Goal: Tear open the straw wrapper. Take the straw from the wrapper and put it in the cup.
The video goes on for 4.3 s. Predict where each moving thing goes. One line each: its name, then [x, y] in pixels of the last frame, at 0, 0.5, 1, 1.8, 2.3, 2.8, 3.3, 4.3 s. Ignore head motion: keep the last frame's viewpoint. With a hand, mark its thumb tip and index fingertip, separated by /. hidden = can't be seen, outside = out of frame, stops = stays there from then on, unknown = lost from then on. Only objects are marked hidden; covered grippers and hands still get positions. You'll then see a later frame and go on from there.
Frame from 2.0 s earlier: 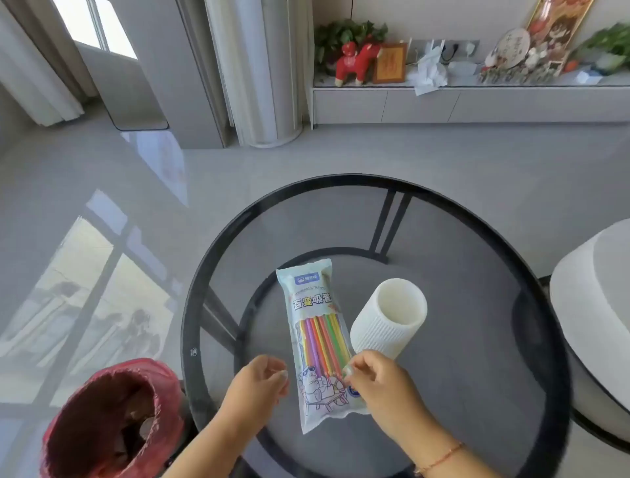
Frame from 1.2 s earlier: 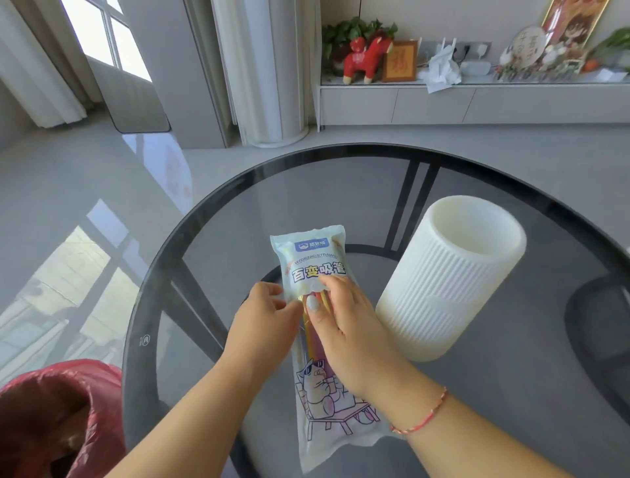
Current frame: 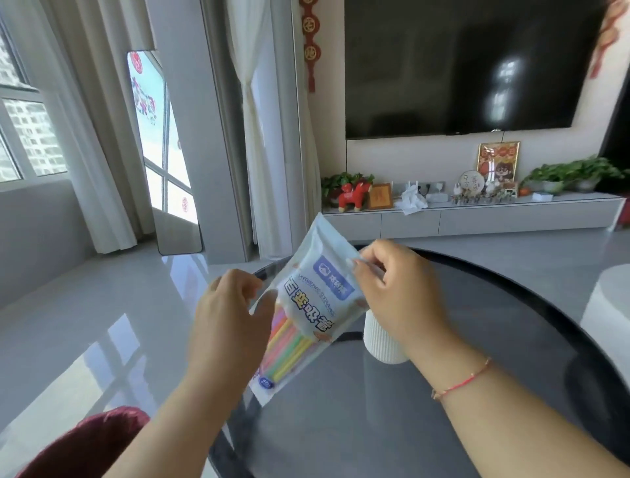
light blue straw package: [300, 320] [288, 312] [283, 346] [306, 332] [308, 349] [350, 366] [357, 388] [291, 338]
left hand: [274, 289]/[265, 292] [333, 316]/[331, 353] [346, 325]/[357, 360] [342, 330]/[339, 377] [404, 366]/[386, 373] [397, 429]/[368, 296] [382, 431]/[394, 322] [358, 399]/[419, 318]
right hand: [355, 260]/[364, 274] [344, 347]/[332, 342] [358, 336]/[353, 369] [408, 330]/[407, 336] [408, 311]/[382, 336] [443, 314]/[394, 328] [451, 309]/[421, 336] [444, 339]/[422, 348]

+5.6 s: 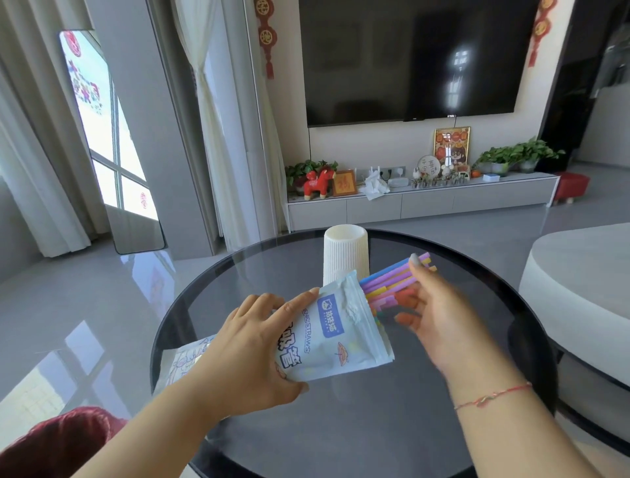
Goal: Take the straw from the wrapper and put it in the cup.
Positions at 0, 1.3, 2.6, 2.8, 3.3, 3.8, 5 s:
light blue straw package: [281, 350] [291, 356] [304, 382] [304, 382] [304, 382] [304, 382] [258, 367]
bunch of blue, purple, yellow and orange straws: [366, 292] [370, 290] [366, 216] [409, 133] [352, 225] [300, 232] [300, 232]
left hand: [306, 389]/[315, 288] [320, 392]/[324, 295] [308, 268]/[344, 294] [320, 258]/[321, 261] [317, 237]/[345, 243] [267, 248]/[282, 268] [297, 392]/[315, 309]
right hand: [406, 259]/[396, 271] [392, 245]/[386, 255] [348, 191]/[346, 212] [391, 116]/[380, 140] [331, 208]/[336, 219] [304, 227]/[320, 235] [382, 303]/[366, 315]

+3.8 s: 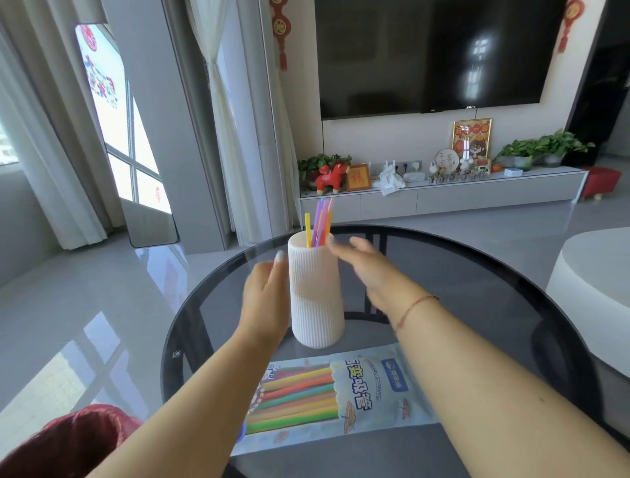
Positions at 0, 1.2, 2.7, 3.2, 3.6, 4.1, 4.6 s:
light blue straw package: [313, 399] [274, 379] [250, 390] [256, 391] [276, 388] [274, 390] [282, 391]
bunch of purple, pink, yellow and red straws: hidden hidden [359, 329] [363, 326] [376, 322] [383, 315] [379, 307]
left hand: [283, 250]/[299, 272] [316, 408]/[335, 317] [281, 431]/[291, 320] [288, 434]/[295, 322] [310, 440]/[312, 317] [310, 438]/[308, 321] [320, 434]/[314, 321]
right hand: [323, 228]/[339, 235] [408, 311]/[389, 323] [390, 301]/[390, 316] [390, 296]/[391, 309] [387, 290]/[378, 305] [422, 263]/[416, 280] [384, 270]/[383, 283]

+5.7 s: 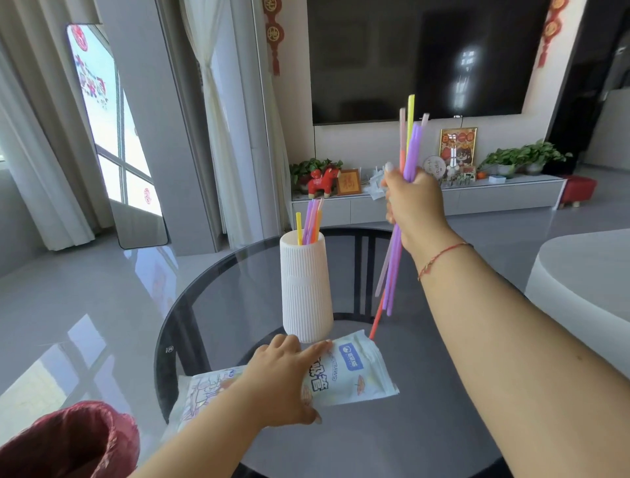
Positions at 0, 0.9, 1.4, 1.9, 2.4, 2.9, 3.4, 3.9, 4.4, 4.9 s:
light blue straw package: [281, 386] [289, 391] [289, 391] [289, 391] [289, 391] [289, 391] [284, 378] [259, 335] [267, 376] [266, 378]
bunch of purple, pink, yellow and red straws: [399, 217] [349, 200] [329, 184] [315, 228] stops
bunch of yellow, purple, teal and orange straws: hidden hidden hidden hidden hidden hidden hidden hidden [386, 367] [378, 336]
left hand: [324, 417]/[330, 333] [292, 282]/[306, 288] [326, 259]/[285, 233] [329, 256]/[297, 234] [325, 260]/[276, 229] [330, 408]/[315, 331] [314, 410]/[321, 328] [297, 379]/[341, 303] [299, 415]/[309, 316] [297, 416]/[302, 317]
right hand: [388, 162]/[381, 182] [337, 163]/[330, 178] [328, 143]/[318, 164] [305, 174]/[317, 155] [329, 178]/[324, 174] [380, 311]/[388, 338] [399, 317]/[392, 327] [377, 329]/[356, 339] [370, 318]/[361, 340] [378, 306]/[379, 313]

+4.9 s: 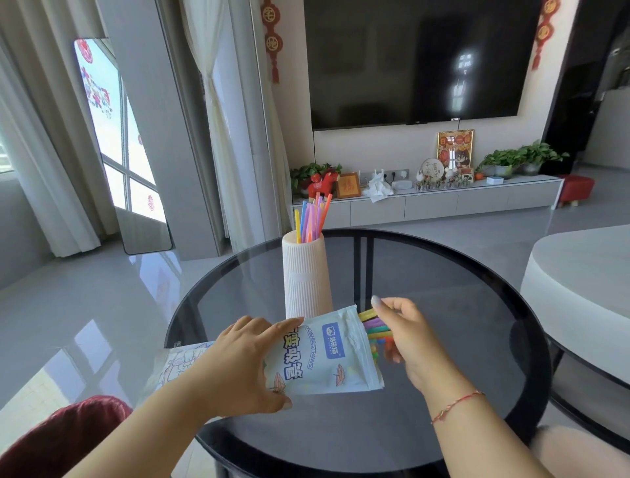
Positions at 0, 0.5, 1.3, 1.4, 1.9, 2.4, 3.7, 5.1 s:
light blue straw package: [268, 363] [267, 360] [277, 363] [275, 364] [260, 381] [294, 377] stops
bunch of yellow, purple, teal and orange straws: [372, 326] [364, 312] [370, 306] [377, 300] [421, 251] [365, 232] [306, 228] [306, 228]
left hand: [297, 396]/[301, 308] [293, 394]/[296, 309] [301, 398]/[303, 310] [299, 398]/[303, 312] [296, 405]/[307, 329] [315, 313]/[327, 318] [323, 245]/[305, 234] [321, 411]/[311, 329]
right hand: [371, 297]/[372, 304] [390, 283]/[397, 294] [373, 283]/[365, 290] [398, 263]/[391, 269] [410, 232]/[399, 244] [348, 219]/[340, 229] [324, 163]/[325, 156] [391, 315]/[378, 341]

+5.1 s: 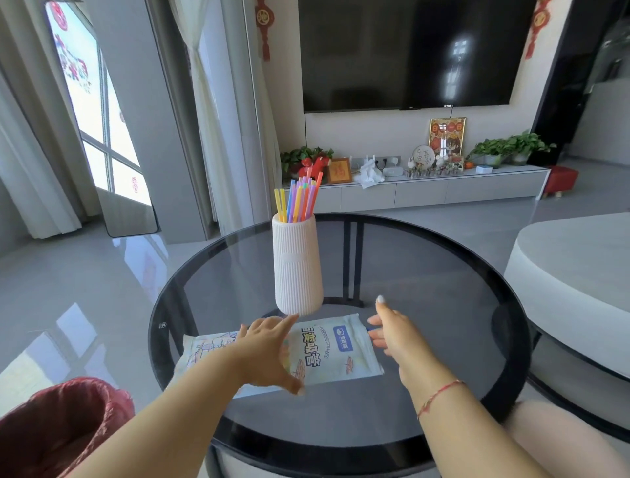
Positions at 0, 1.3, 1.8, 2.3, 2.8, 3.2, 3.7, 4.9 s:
light blue straw package: [282, 357] [250, 301] [259, 324] [254, 329] [267, 332] [273, 337] [269, 357] [279, 361]
bunch of yellow and green straws: hidden hidden hidden [365, 304] [373, 297] [375, 282] [422, 226] [361, 152]
left hand: [308, 389]/[300, 311] [279, 340]/[327, 265] [293, 356]/[279, 261] [287, 356]/[271, 266] [297, 363]/[279, 272] [301, 366]/[284, 278] [304, 389]/[298, 305] [302, 245]/[266, 211]
right hand: [380, 297]/[366, 322] [368, 302]/[346, 318] [358, 283]/[361, 309] [391, 277]/[396, 299] [384, 266]/[363, 268] [380, 243]/[377, 255] [426, 183]/[415, 195] [353, 121]/[342, 139]

